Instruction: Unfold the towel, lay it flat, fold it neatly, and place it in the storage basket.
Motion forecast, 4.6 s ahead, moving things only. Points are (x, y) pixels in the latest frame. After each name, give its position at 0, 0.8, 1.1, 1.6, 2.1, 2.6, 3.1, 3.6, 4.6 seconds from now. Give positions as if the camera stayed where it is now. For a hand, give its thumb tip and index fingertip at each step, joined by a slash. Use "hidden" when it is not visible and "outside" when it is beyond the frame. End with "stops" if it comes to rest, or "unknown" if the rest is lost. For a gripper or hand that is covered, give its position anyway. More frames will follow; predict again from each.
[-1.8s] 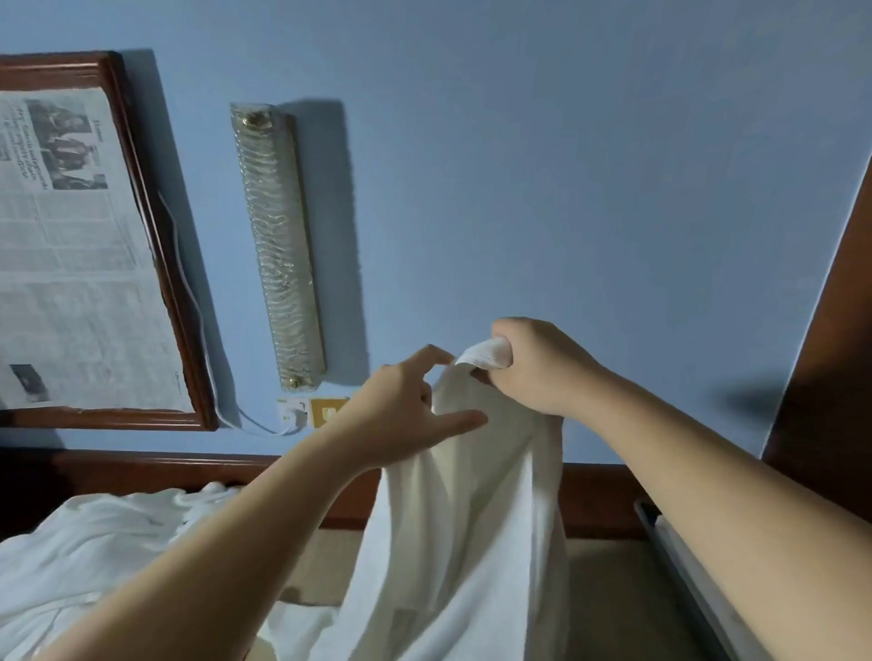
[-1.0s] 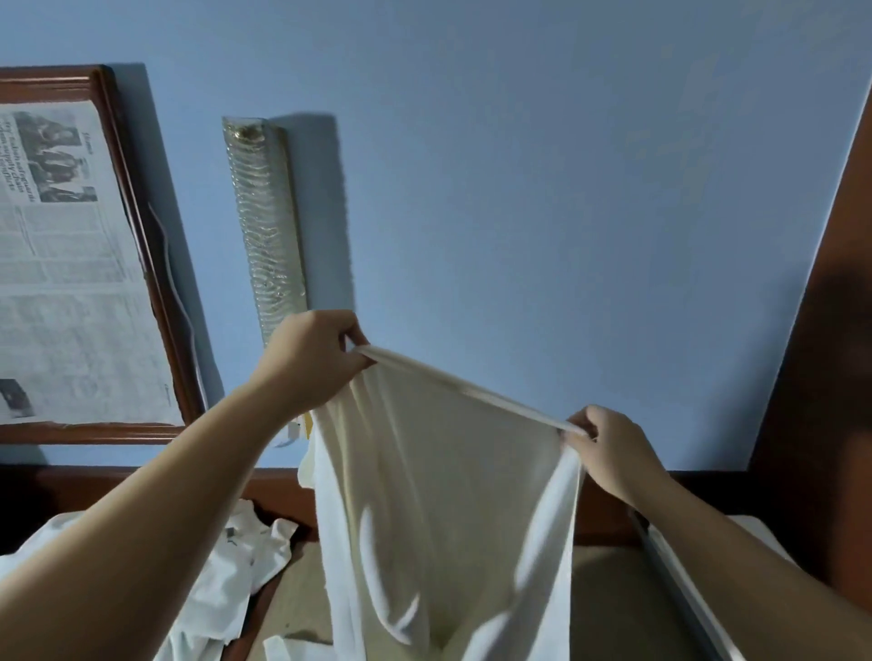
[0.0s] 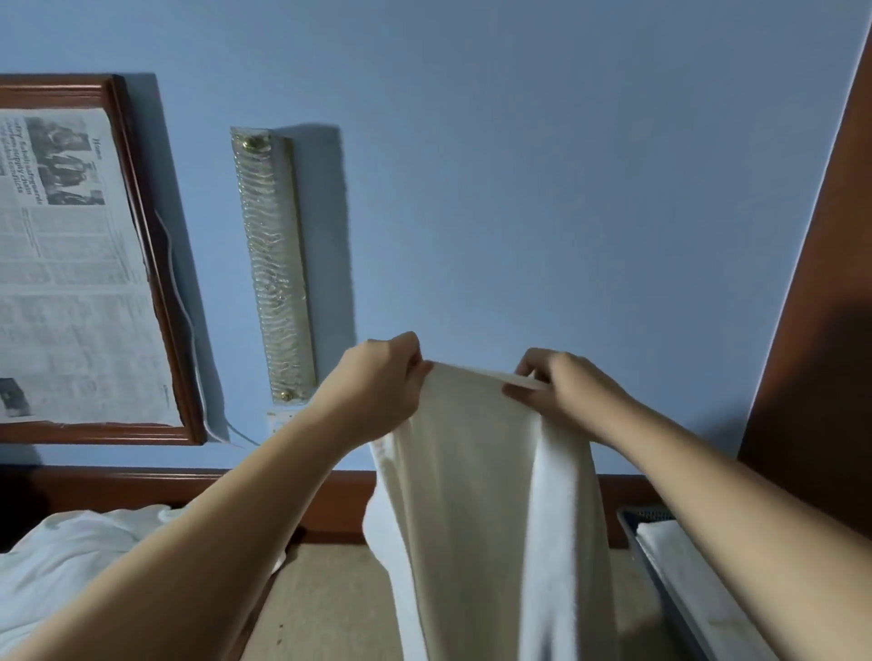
white towel: (490, 532) (488, 570) (496, 581) (502, 585) (453, 580) (461, 590) (450, 595) (449, 620) (467, 632)
left hand: (423, 360)/(404, 371) (484, 449)/(468, 443) (489, 442)/(480, 445) (468, 434)/(458, 457) (446, 416)/(435, 440) (430, 427)/(420, 448) (407, 426)/(398, 445) (375, 468)/(364, 481) (462, 486)/(459, 505)
right hand: (506, 386)/(524, 391) (475, 401)/(509, 418) (483, 412)/(516, 439) (507, 437)/(516, 435) (500, 475)/(491, 458) (489, 466)/(489, 478) (562, 519)/(564, 520) (596, 529)/(582, 528) (527, 507)/(525, 503)

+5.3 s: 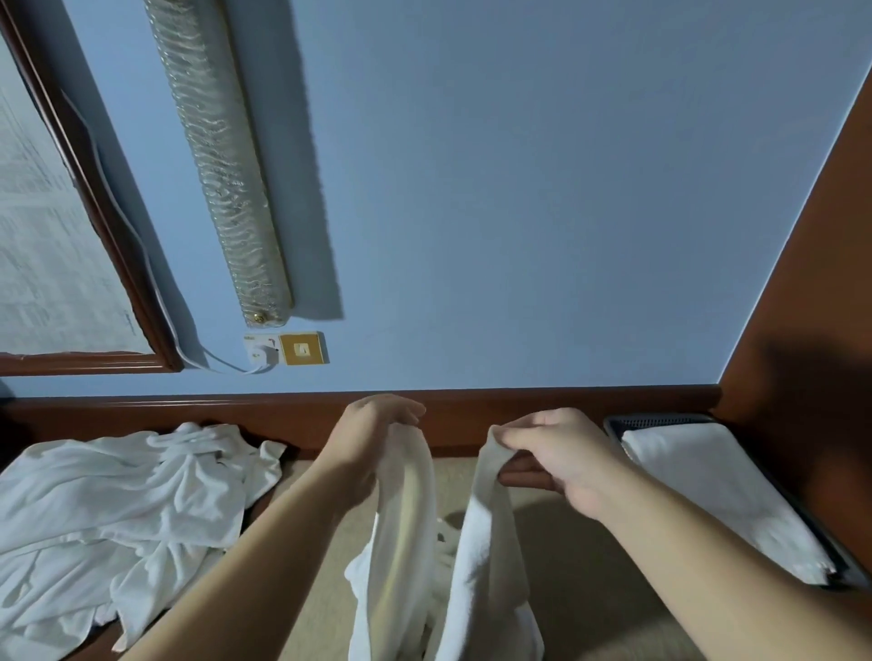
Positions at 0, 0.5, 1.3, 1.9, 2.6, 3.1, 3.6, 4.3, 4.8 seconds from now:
white towel: (450, 572) (447, 586) (471, 587) (478, 573) (467, 574) (478, 539) (532, 380) (498, 445) (482, 582)
left hand: (409, 423)/(422, 419) (432, 465)/(412, 425) (455, 448)/(433, 403) (462, 451)/(475, 467) (456, 464)/(457, 453) (486, 411)/(477, 416) (477, 184)/(473, 212) (430, 335)/(432, 332) (397, 523)/(418, 509)
right hand: (490, 436)/(496, 436) (489, 487)/(465, 465) (456, 482)/(456, 481) (481, 441)/(489, 443) (476, 435)/(469, 413) (483, 347)/(485, 341) (542, 83)/(539, 76) (596, 210)/(588, 206) (578, 410)/(573, 404)

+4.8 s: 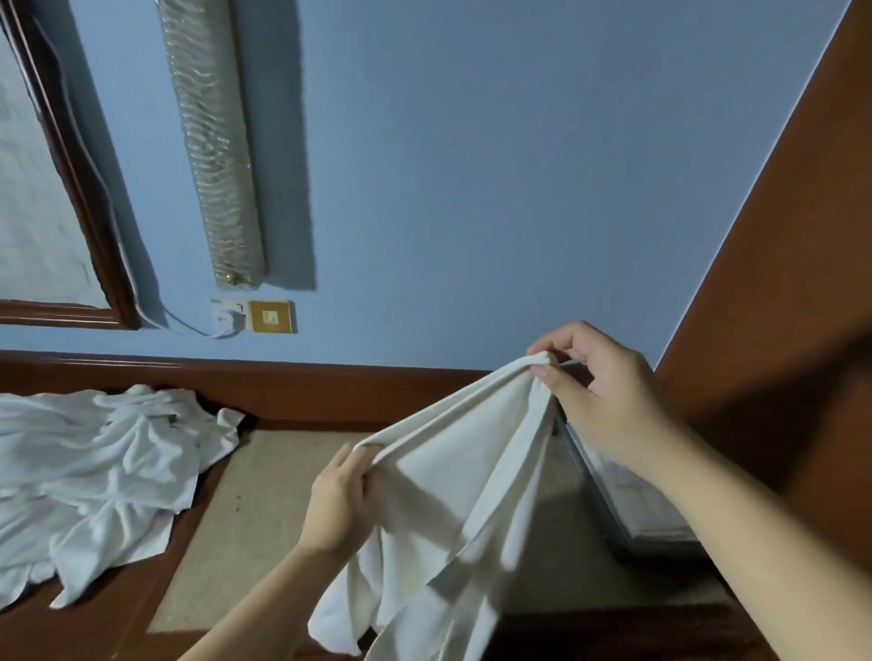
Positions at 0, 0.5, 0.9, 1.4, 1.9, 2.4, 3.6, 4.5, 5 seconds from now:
white towel: (447, 511) (435, 532) (456, 574) (484, 593) (483, 612) (470, 606) (464, 604) (438, 580) (411, 590)
left hand: (369, 469)/(388, 459) (328, 475)/(353, 463) (369, 492)/(355, 512) (398, 537)/(374, 547) (460, 529)/(439, 532) (433, 519)/(418, 532) (377, 572)/(390, 548) (321, 536)/(342, 527) (393, 461)/(415, 465)
right hand: (540, 363)/(537, 357) (559, 425)/(537, 411) (572, 473)/(558, 476) (564, 494)/(580, 492) (474, 555)/(451, 497) (477, 501)/(501, 506) (467, 491)/(497, 498) (500, 447)/(518, 455) (426, 515)/(409, 455)

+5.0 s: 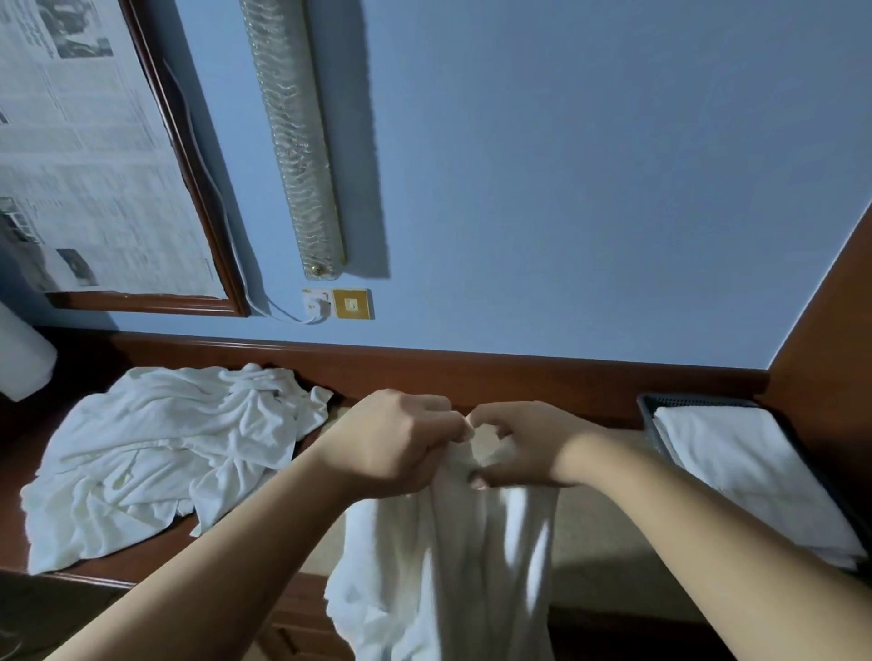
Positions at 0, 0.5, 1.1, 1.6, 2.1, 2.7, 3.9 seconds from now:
white towel: (450, 552) (439, 556) (463, 579) (477, 587) (478, 584) (467, 592) (427, 595)
left hand: (434, 431)/(457, 437) (388, 436)/(409, 445) (373, 490)/(363, 493) (359, 500)/(345, 508) (357, 492)/(345, 492) (354, 500)/(319, 521) (262, 473)/(262, 478)
right hand: (468, 485)/(456, 429) (458, 452)/(487, 470) (483, 439)/(524, 448) (511, 443)/(546, 458) (517, 441)/(552, 460) (488, 470)/(520, 488) (601, 519)/(642, 509)

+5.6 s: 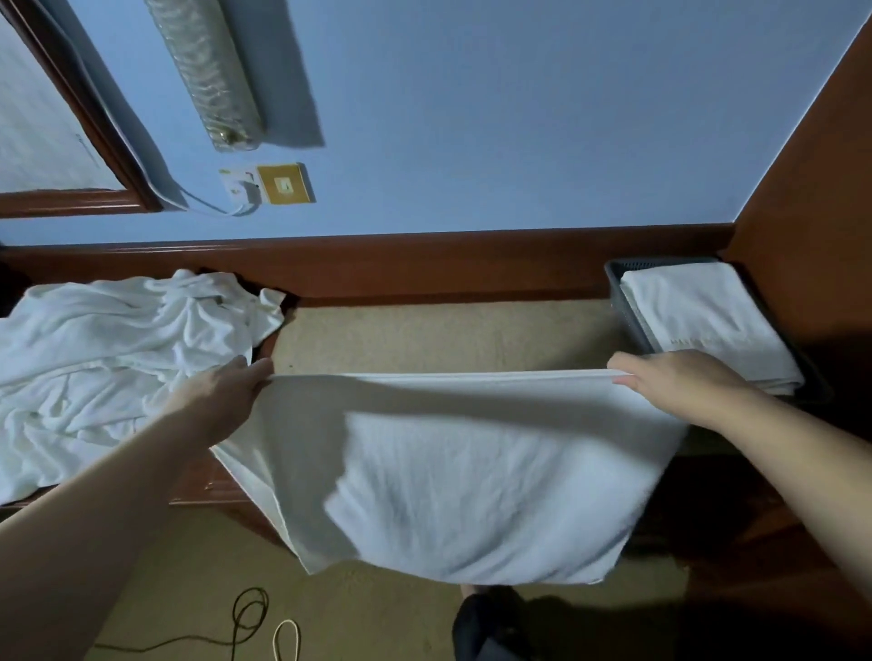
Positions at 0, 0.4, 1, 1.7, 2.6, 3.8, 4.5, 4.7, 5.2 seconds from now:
white towel: (450, 470) (465, 406) (447, 388) (444, 373) (432, 361) (424, 375) (405, 359) (391, 355) (388, 354)
right hand: (615, 378)/(631, 377) (581, 317)/(586, 317) (549, 299)/(561, 301) (545, 291)/(568, 299) (407, 326)/(438, 309) (398, 331)/(430, 317) (351, 321)/(341, 315) (324, 310)/(323, 309) (320, 301)/(326, 300)

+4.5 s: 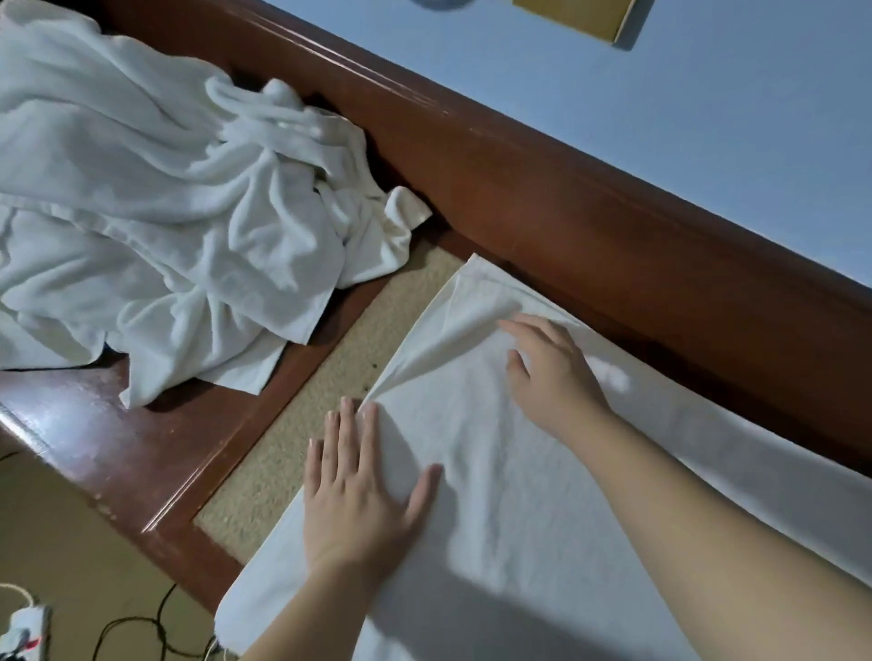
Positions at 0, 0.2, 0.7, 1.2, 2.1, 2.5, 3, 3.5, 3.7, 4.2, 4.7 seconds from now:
white towel: (586, 532) (557, 482) (552, 471) (547, 531) (628, 593) (629, 616) (621, 617) (642, 627) (640, 637) (574, 558) (569, 559)
left hand: (434, 463)/(363, 400) (435, 463)/(368, 401) (431, 466)/(370, 408) (429, 459)/(361, 399) (752, 624)/(690, 510) (744, 624)/(685, 508) outside/(567, 635) outside/(518, 600) (420, 621)/(370, 546) (319, 539)/(280, 520) (309, 538)/(286, 553)
right hand: (517, 350)/(504, 321) (480, 289)/(477, 279) (480, 264)/(492, 266) (498, 317)/(512, 299) outside outside outside outside (680, 642)/(684, 601) (338, 416)/(384, 410) (330, 479)/(367, 466)

